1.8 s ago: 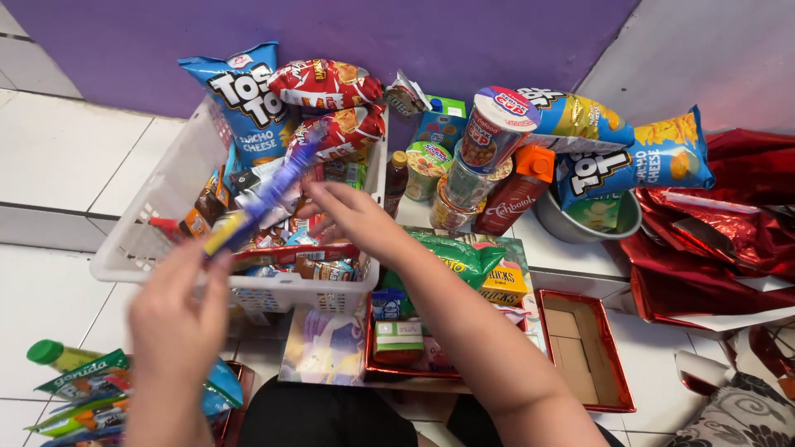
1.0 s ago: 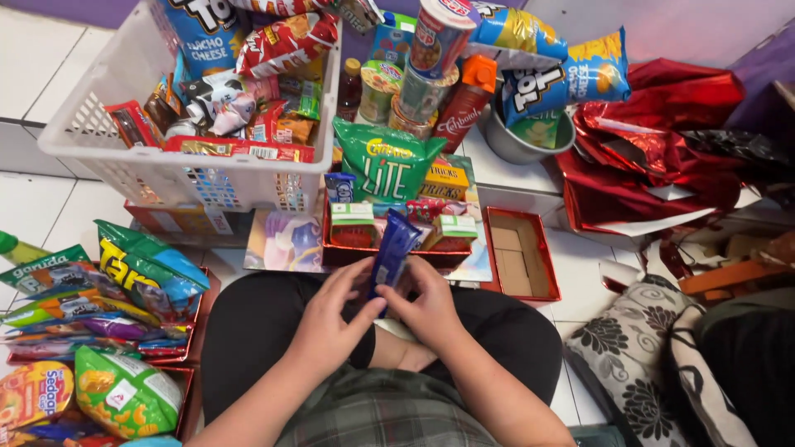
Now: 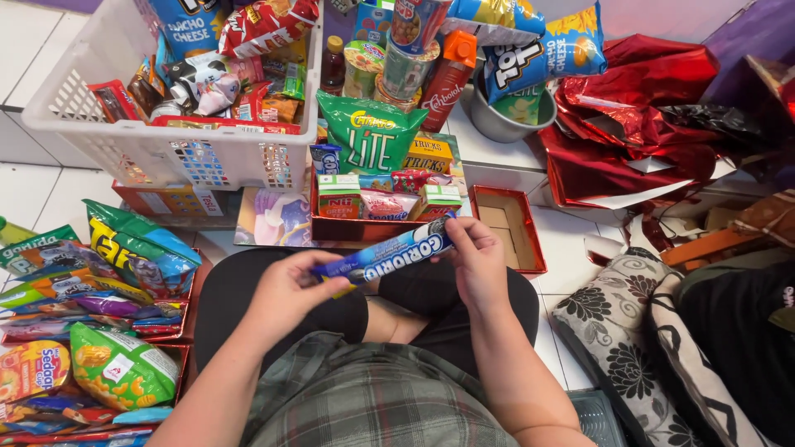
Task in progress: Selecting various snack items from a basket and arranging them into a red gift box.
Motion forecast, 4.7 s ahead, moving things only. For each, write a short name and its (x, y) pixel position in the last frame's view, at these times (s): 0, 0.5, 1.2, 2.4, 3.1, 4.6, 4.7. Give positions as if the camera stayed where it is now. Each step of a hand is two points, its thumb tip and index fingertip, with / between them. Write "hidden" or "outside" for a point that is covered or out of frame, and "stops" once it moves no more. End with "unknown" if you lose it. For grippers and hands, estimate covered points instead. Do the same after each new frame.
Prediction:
blue Goriorio cookie pack: (385, 256) (369, 290) (537, 181) (461, 150) stops
left hand: (350, 289)/(345, 262) (334, 296)/(326, 251) (407, 210)/(412, 185) (429, 168)/(432, 171) (428, 173)/(431, 175) (282, 141)/(284, 135) (259, 122)/(259, 117)
right hand: (449, 220)/(444, 227) (407, 305)/(408, 288) (514, 193)/(521, 185) (453, 165)/(455, 158) (449, 165)/(459, 166) (410, 166)/(404, 150) (385, 153)/(377, 140)

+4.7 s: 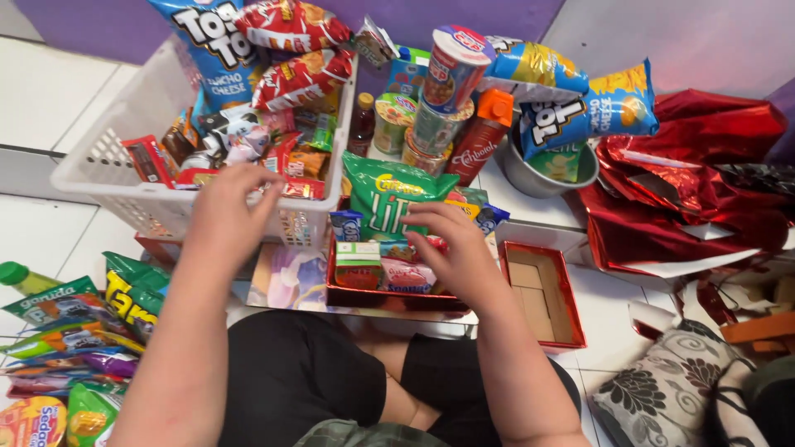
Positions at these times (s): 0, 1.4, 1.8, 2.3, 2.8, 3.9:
long red Good Time cookie pack: (267, 185) (253, 143) (281, 153) (281, 153) (281, 153) (280, 144)
small red-orange Go snack packet: (148, 160) (148, 160) (174, 169) (273, 130) (287, 110) (283, 119)
left hand: (279, 191)/(280, 186) (207, 144)/(189, 136) (164, 158)/(163, 135) (268, 131)/(278, 122) (210, 184)/(188, 173) (268, 181)/(263, 165)
right hand: (407, 234)/(399, 221) (299, 149)/(306, 143) (298, 184)/(309, 185) (293, 164)/(294, 139) (286, 136)/(300, 133) (291, 148)/(298, 136)

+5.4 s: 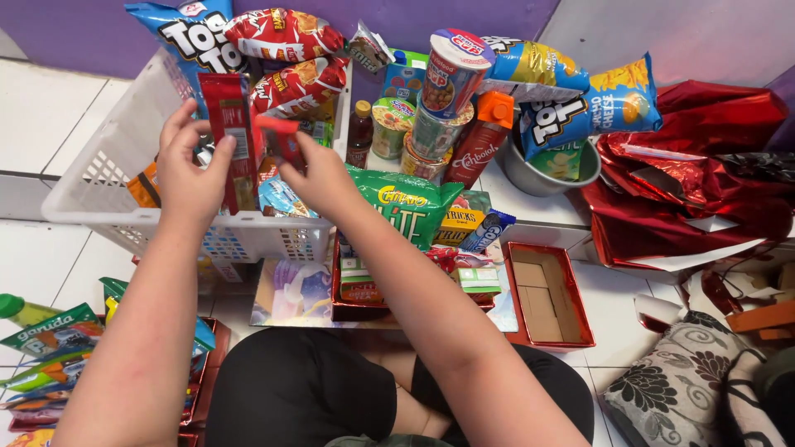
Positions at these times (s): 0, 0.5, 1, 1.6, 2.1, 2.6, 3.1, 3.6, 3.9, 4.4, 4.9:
long red Good Time cookie pack: (231, 140) (223, 192) (353, 300) (429, 253) (418, 240) (423, 241) (428, 242) (429, 244) (419, 246) stops
small red-orange Go snack packet: (281, 139) (486, 246) (441, 329) (542, 257) (501, 230) (501, 235) (499, 235) (508, 238) (554, 245) (477, 289) (446, 297)
left hand: (229, 145)/(221, 134) (223, 200)/(207, 169) (289, 273)/(320, 246) (347, 249)/(341, 229) (339, 222)/(340, 221) (351, 218)/(350, 217) (401, 227)/(403, 229) (389, 219)/(393, 217) (399, 257)/(405, 250) (450, 318)/(450, 305) (417, 300)/(409, 277)
right hand: (283, 166)/(285, 148) (488, 260)/(479, 241) (421, 318)/(422, 307) (501, 259)/(509, 247) (484, 242)/(488, 229) (486, 245)/(492, 232) (480, 243)/(490, 234) (488, 247)/(496, 239) (565, 231)/(553, 222) (485, 286)/(488, 260) (476, 349)/(481, 271)

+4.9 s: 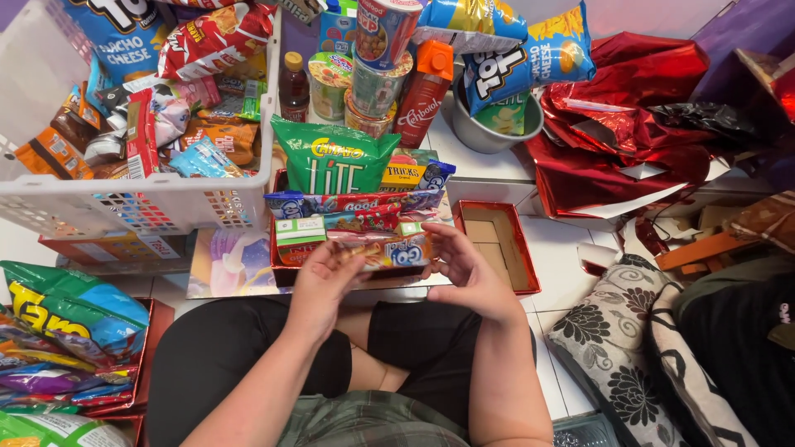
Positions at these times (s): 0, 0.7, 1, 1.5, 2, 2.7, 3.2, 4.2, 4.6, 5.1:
small red-orange Go snack packet: (391, 253) (398, 298) (410, 274) (417, 174) (405, 167) stops
left hand: (362, 259)/(354, 237) (394, 293)/(393, 261) (399, 303)/(397, 279) (394, 247)/(381, 196) (386, 247)/(378, 201) (388, 249)/(379, 200) (385, 251)/(378, 205) (298, 247)/(293, 224) (297, 238)/(286, 216) (341, 220)/(344, 204)
right hand: (421, 302)/(424, 224) (396, 300)/(393, 287) (416, 279)/(414, 260) (431, 182)/(434, 168) (400, 177)/(403, 153) (411, 172)/(408, 156) (439, 199)/(440, 193) (430, 240)/(438, 221) (432, 236)/(440, 218) (431, 200)/(443, 186)

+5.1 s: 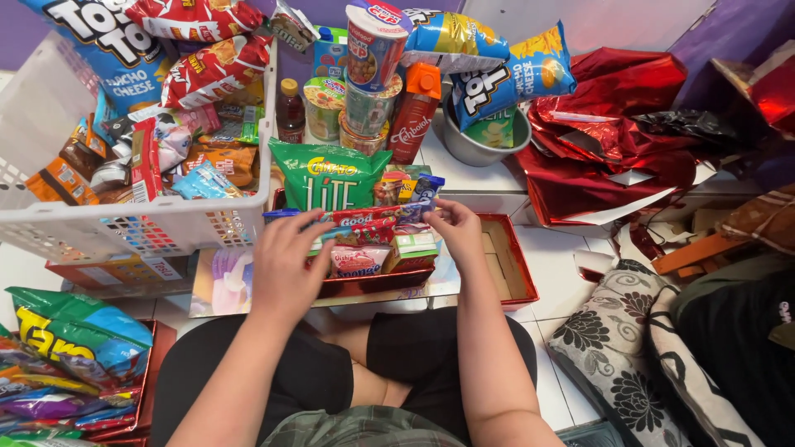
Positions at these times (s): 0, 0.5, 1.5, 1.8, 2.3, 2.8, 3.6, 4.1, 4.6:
long red Good Time cookie pack: (355, 220) (398, 209) (396, 223) (371, 222) (364, 223) stops
left hand: (333, 240)/(335, 225) (385, 209)/(394, 196) (381, 215)/(396, 218) (335, 218)/(354, 213) (327, 217)/(335, 221) (269, 235)/(246, 209) (341, 232)/(344, 223) (333, 225)/(336, 222) (341, 219)/(344, 218)
right hand: (421, 217)/(432, 202) (426, 215)/(431, 199) (430, 219)/(426, 219) (423, 223)/(423, 208) (413, 225)/(409, 217) (448, 227)/(442, 221) (375, 234)/(373, 216) (385, 235)/(384, 225) (383, 236)/(384, 223)

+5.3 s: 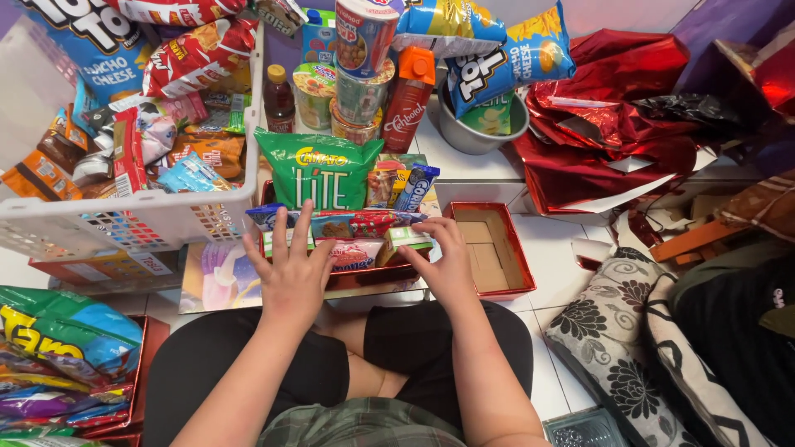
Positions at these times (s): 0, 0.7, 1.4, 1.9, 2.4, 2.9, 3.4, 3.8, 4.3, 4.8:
left hand: (333, 254)/(328, 246) (341, 251)/(329, 217) (316, 246)/(301, 214) (261, 223)/(258, 209) (280, 275)/(250, 246) (309, 279)/(293, 246) (310, 281)/(294, 248) (309, 280)/(293, 247) (314, 278)/(299, 247) (306, 278)/(294, 250)
right hand: (398, 249)/(413, 228) (379, 238)/(387, 208) (376, 231)/(383, 204) (392, 249)/(403, 222) (395, 268)/(425, 227) (412, 237)/(414, 216) (382, 197)/(385, 177) (378, 199)/(386, 187) (377, 202)/(380, 186) (352, 242)/(360, 217)

